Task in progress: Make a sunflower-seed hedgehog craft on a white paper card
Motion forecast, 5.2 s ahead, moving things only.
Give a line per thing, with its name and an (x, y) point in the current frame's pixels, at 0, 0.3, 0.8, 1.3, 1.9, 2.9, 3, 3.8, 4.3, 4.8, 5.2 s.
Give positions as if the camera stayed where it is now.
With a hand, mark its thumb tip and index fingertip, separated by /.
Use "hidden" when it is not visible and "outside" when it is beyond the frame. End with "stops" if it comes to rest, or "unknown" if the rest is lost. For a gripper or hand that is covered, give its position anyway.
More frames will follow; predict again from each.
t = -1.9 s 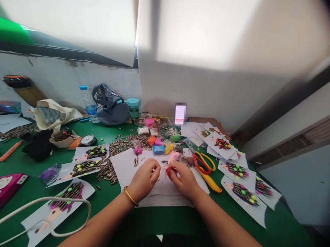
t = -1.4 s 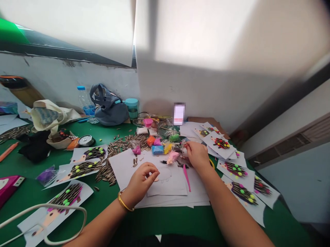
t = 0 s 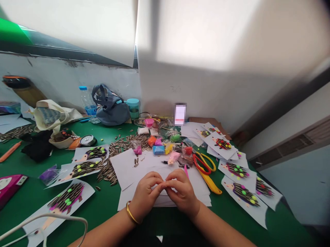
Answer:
left hand: (164, 183)/(166, 188) (157, 175)/(160, 179) (153, 192)/(157, 171) stops
right hand: (166, 185)/(163, 185) (174, 179)/(170, 180) (161, 184)/(159, 184) (170, 195)/(160, 187) (168, 196)/(160, 188) (170, 193)/(162, 188) (171, 191)/(163, 187) (167, 195)/(160, 188) (168, 186)/(157, 182) (162, 181)/(154, 182) (162, 181)/(154, 182)

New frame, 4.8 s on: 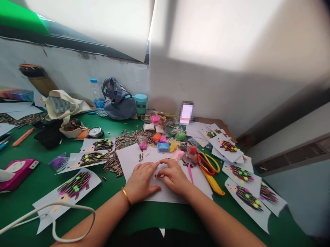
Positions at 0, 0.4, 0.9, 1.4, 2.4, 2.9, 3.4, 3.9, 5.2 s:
right hand: (166, 176)/(158, 177) (166, 177)/(158, 177) (166, 177)/(157, 178) (165, 178)/(157, 177) (168, 182)/(158, 176) (167, 183)/(158, 177) (166, 187)/(157, 179) (177, 176)/(168, 169) (185, 166)/(181, 164)

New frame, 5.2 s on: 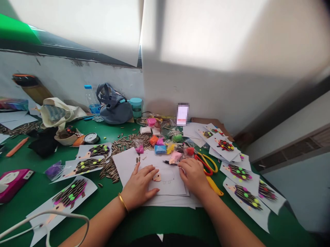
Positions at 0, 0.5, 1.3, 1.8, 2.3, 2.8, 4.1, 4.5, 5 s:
brown clay in plastic bag: (185, 158) (185, 158) (185, 158) (185, 158) (181, 160) (168, 173) stops
left hand: (156, 189)/(160, 171) (158, 178)/(159, 175) (151, 166)/(154, 164) (152, 168)/(155, 167) (156, 172)/(160, 169) (164, 176)/(167, 172) (163, 175)/(162, 176) (163, 176)/(162, 177) (161, 175)/(164, 173)
right hand: (182, 168)/(178, 167) (190, 165)/(189, 167) (193, 148)/(191, 147) (193, 155)/(191, 153) (188, 162)/(183, 158) (171, 172)/(168, 175) (168, 177)/(165, 176) stops

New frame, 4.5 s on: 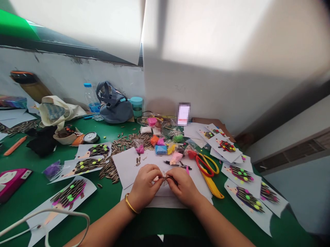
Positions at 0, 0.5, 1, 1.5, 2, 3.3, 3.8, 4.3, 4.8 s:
brown clay in plastic bag: (167, 178) (168, 177) (168, 176) (183, 162) (187, 162) stops
tiny piece of brown clay: hidden hidden (161, 174) (161, 172) (163, 182) hidden (162, 178) (163, 175) (161, 176)
left hand: (163, 178)/(162, 179) (162, 176)/(164, 174) (159, 175)/(162, 176) (159, 174)/(164, 171) (164, 182)/(164, 188) (166, 186)/(168, 189) (164, 180)/(164, 182) (161, 178)/(165, 178) (162, 180)/(159, 187)
right hand: (168, 179)/(166, 178) (170, 177)/(167, 177) (172, 177)/(169, 175) (185, 161)/(184, 159) (165, 187)/(161, 183) (167, 186)/(162, 182) (170, 184)/(161, 178) (171, 183)/(163, 174) (169, 184)/(161, 177)

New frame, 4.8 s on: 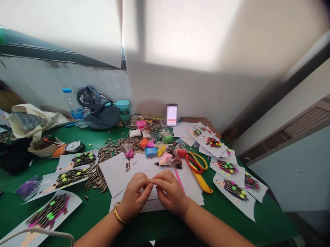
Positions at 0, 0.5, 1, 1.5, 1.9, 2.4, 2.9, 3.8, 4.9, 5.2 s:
left hand: (151, 185)/(149, 192) (152, 184)/(153, 188) (153, 185)/(156, 184) (152, 185)/(149, 192) (151, 185)/(154, 185) (152, 184)/(153, 186) (152, 185)/(154, 185) (152, 185)/(154, 185) (146, 177)/(148, 180) (150, 180)/(150, 182)
right hand: (159, 187)/(149, 181) (159, 187)/(150, 182) (160, 186)/(152, 179) (159, 188)/(150, 183) (160, 186)/(151, 180) (160, 186)/(151, 180) (160, 187)/(151, 179) (160, 186)/(152, 179) (159, 183)/(154, 173) (155, 181)/(148, 175)

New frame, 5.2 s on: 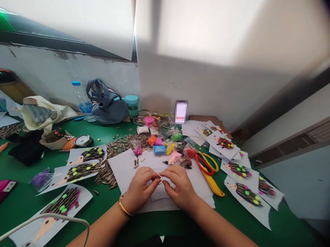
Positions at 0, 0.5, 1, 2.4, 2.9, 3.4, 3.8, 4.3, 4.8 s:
white card with hedgehog outline and clay face: (161, 190) (161, 190) (167, 187) (166, 196) (166, 196) (155, 182) (156, 183) stops
left hand: (160, 179)/(160, 181) (161, 182)/(164, 184) (155, 172)/(157, 170) (164, 176)/(165, 173) (162, 178)/(164, 178) (146, 170)/(147, 169) (147, 178)/(157, 171) (151, 181)/(157, 176) (152, 181)/(157, 176)
right hand: (166, 180)/(159, 174) (165, 184)/(163, 184) (176, 170)/(173, 168) (174, 174)/(170, 172) (180, 170)/(177, 169) (179, 170)/(176, 169) (167, 182)/(165, 182) (169, 185)/(164, 183) (167, 195)/(164, 187)

